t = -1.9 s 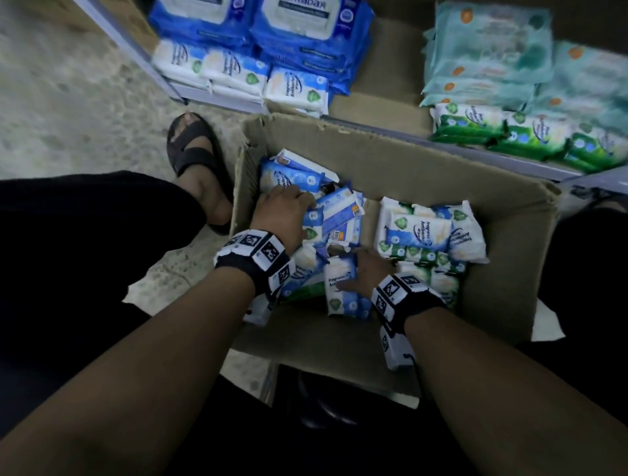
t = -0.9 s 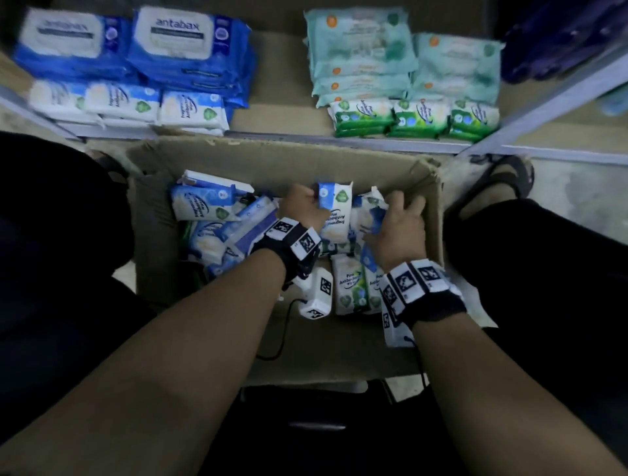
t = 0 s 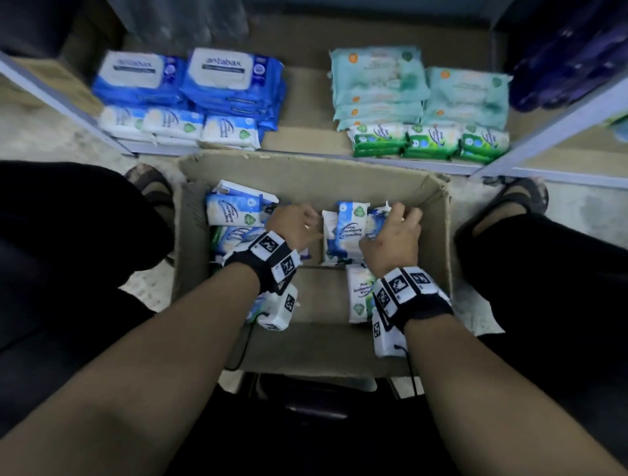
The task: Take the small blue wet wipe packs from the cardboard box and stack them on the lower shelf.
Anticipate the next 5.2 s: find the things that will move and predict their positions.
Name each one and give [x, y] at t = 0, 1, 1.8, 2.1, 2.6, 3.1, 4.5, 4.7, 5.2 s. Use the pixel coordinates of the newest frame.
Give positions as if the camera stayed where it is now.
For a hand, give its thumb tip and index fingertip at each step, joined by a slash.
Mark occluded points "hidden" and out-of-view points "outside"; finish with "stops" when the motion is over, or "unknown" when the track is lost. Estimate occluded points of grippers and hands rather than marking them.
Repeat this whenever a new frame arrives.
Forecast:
small blue wet wipe pack: [376, 224] [383, 245] stops
small green wet wipe pack: hidden hidden hidden hidden [294, 291] [323, 274] [329, 267] [335, 255] [391, 254]
small green wet wipe pack: hidden [224, 288] [224, 288] [224, 288] [224, 288] hidden [254, 267] [281, 257] [339, 247]
left hand: [321, 234]/[315, 221] [173, 217]/[185, 192] [182, 224]/[189, 194] [183, 222]/[191, 196] [205, 233]/[204, 207] [255, 277]/[254, 275] [249, 273]/[241, 264] [270, 264]/[266, 260] [329, 247]/[341, 252]
right hand: [367, 241]/[391, 214] [274, 303]/[278, 286] [276, 309]/[283, 305] [266, 311]/[275, 310] [296, 294]/[300, 289] [328, 281]/[332, 270] [340, 268]/[338, 261] [353, 272]/[355, 253] [407, 257]/[405, 251]

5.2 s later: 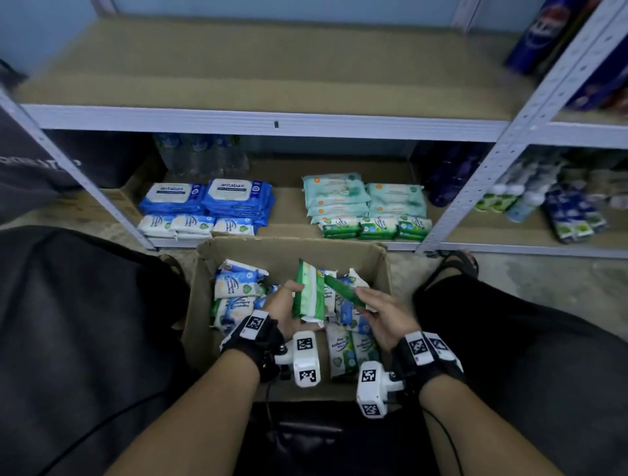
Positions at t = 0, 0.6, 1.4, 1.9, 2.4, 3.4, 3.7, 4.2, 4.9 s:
small green wet wipe pack: [345, 292] [356, 297] [352, 322] [343, 328] hidden hidden hidden hidden hidden
small green wet wipe pack: [310, 292] [314, 289] [339, 309] [335, 316] [327, 332] [316, 352] [316, 349] [316, 356] [316, 356]
left hand: [302, 289]/[312, 296] [334, 289]/[318, 278] [338, 303]/[333, 296] [339, 311]/[332, 312] [336, 329]/[323, 333] [317, 352]/[304, 349] [320, 350]/[305, 341] [287, 314]/[274, 305] [252, 308]/[231, 305]
right hand: [356, 292]/[355, 289] [362, 296]/[366, 289] [365, 289]/[357, 297] [344, 299]/[348, 298] [345, 293]/[355, 293] [383, 284]/[385, 275] [384, 283]/[386, 275] [333, 276]/[332, 270] [278, 304]/[281, 279]

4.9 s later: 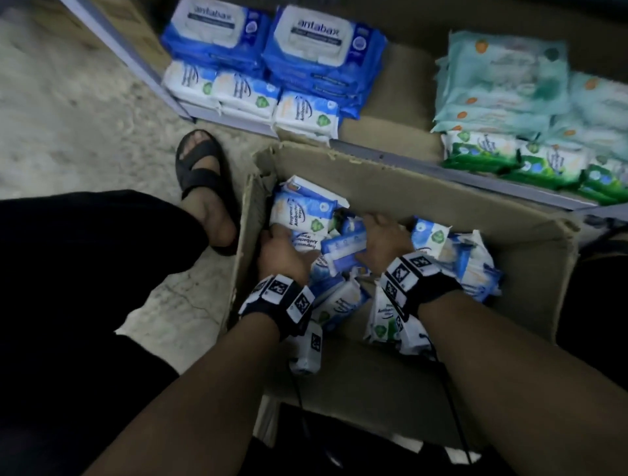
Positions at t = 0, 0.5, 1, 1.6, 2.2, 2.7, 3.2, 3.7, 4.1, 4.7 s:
small green wet wipe pack: hidden hidden hidden hidden [321, 229] [323, 242] [316, 255] [320, 280] [316, 255] [313, 272]
small blue wet wipe pack: [344, 249] [347, 261] [351, 296] [362, 335] hidden hidden hidden hidden hidden hidden
small blue wet wipe pack: hidden hidden hidden hidden hidden hidden [386, 269] [373, 271] [371, 273] [416, 257]
left hand: [318, 251]/[291, 237] [319, 260]/[285, 234] [317, 316]/[293, 307] [327, 249]/[319, 209] [321, 250]/[304, 253] [325, 274]/[304, 256] [325, 267]/[315, 264] [323, 292]/[299, 270] [311, 259]/[291, 245] [310, 274]/[296, 269]
right hand: [354, 252]/[364, 212] [350, 275]/[362, 243] [352, 318]/[367, 287] [370, 287]/[375, 288] [336, 256]/[359, 246] [330, 262]/[349, 248] [341, 339]/[346, 311] [380, 270]/[384, 239] [388, 273]/[389, 263] [346, 269]/[349, 258]

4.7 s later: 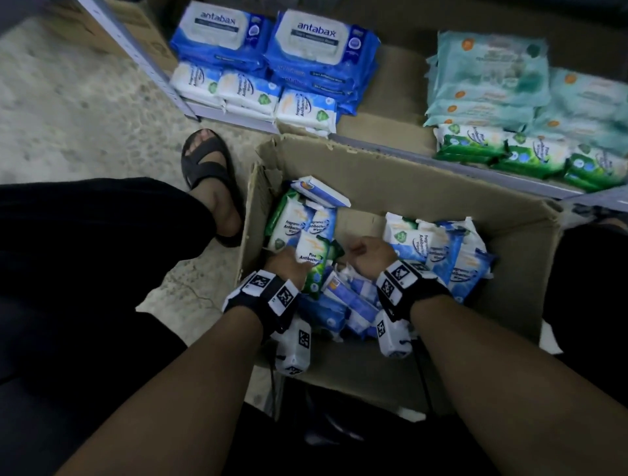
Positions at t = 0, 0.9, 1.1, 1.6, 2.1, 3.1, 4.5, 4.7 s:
small green wet wipe pack: [314, 259] [311, 248] [321, 239] [371, 234] [403, 264] [383, 235] [378, 235] [378, 235]
small green wet wipe pack: hidden hidden [349, 242] [401, 232] [409, 271] hidden hidden hidden
small blue wet wipe pack: [321, 191] [321, 191] [321, 191] [321, 191] [321, 191] [321, 191] [320, 208] [322, 214]
left hand: [311, 261]/[298, 257] [313, 251]/[303, 254] [322, 240]/[313, 242] [364, 225]/[354, 227] [395, 259]/[386, 246] [376, 236]/[355, 236] [308, 230]/[285, 206] [316, 235]/[295, 213]
right hand: [346, 257]/[348, 247] [340, 247]/[334, 246] [366, 231]/[362, 232] [423, 224]/[415, 221] [431, 245]/[418, 235] [448, 245]/[443, 244] [340, 231]/[341, 209] [330, 231]/[334, 204]

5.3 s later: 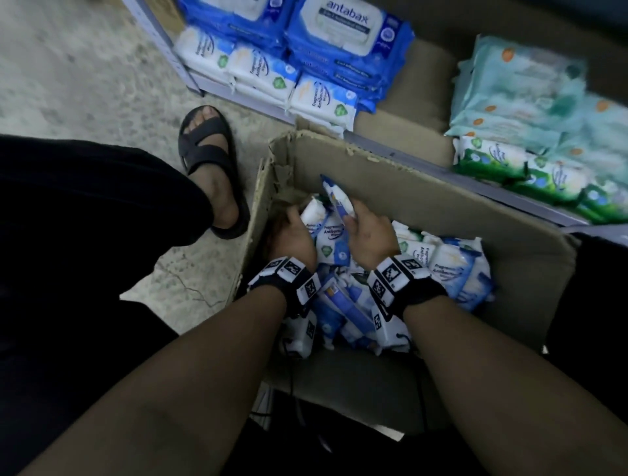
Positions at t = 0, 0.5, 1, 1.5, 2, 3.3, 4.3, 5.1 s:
small green wet wipe pack: hidden hidden hidden [347, 280] [290, 250] [255, 213] [255, 211] [261, 212]
small blue wet wipe pack: [339, 199] [397, 272] [418, 334] [419, 359] hidden hidden hidden hidden
left hand: [306, 234]/[295, 211] [341, 260]/[316, 235] [363, 298]/[341, 299] [339, 294]/[328, 281] [295, 270]/[271, 255] [256, 221]/[238, 205] [256, 221]/[238, 209] [264, 225]/[254, 195]
right hand: [348, 214]/[350, 210] [402, 272]/[408, 289] [429, 353]/[435, 355] [409, 331]/[414, 313] [351, 285]/[357, 268] [321, 306]/[333, 275] [303, 292]/[316, 270] [316, 234]/[325, 227]

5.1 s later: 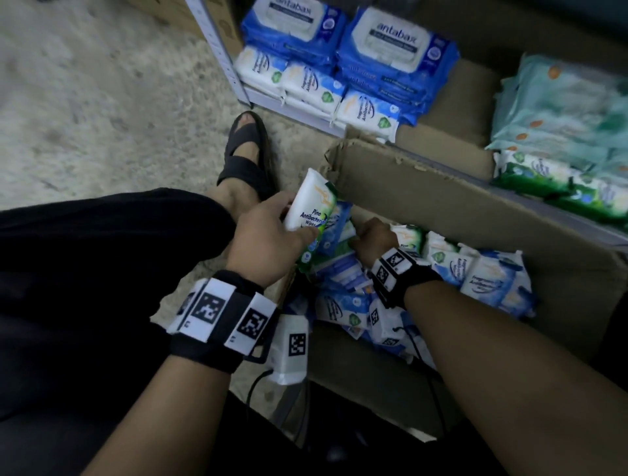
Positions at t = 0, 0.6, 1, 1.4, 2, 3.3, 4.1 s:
small green wet wipe pack: [313, 214] [381, 243] [446, 252] [465, 248] [465, 271] [299, 206] [302, 206]
small green wet wipe pack: [334, 253] [467, 258] [569, 320] [570, 339] [512, 364] [314, 231] [315, 231]
left hand: [316, 225]/[307, 198] [394, 251]/[373, 249] [471, 262]/[436, 249] [468, 258]/[457, 225] [464, 280]/[472, 260] [315, 224]/[300, 207] [318, 223]/[304, 207]
right hand: [353, 240]/[361, 234] [461, 264]/[474, 252] [532, 309]/[535, 297] [542, 315]/[588, 289] [515, 313]/[526, 295] [373, 323]/[386, 282] [378, 322]/[383, 290]

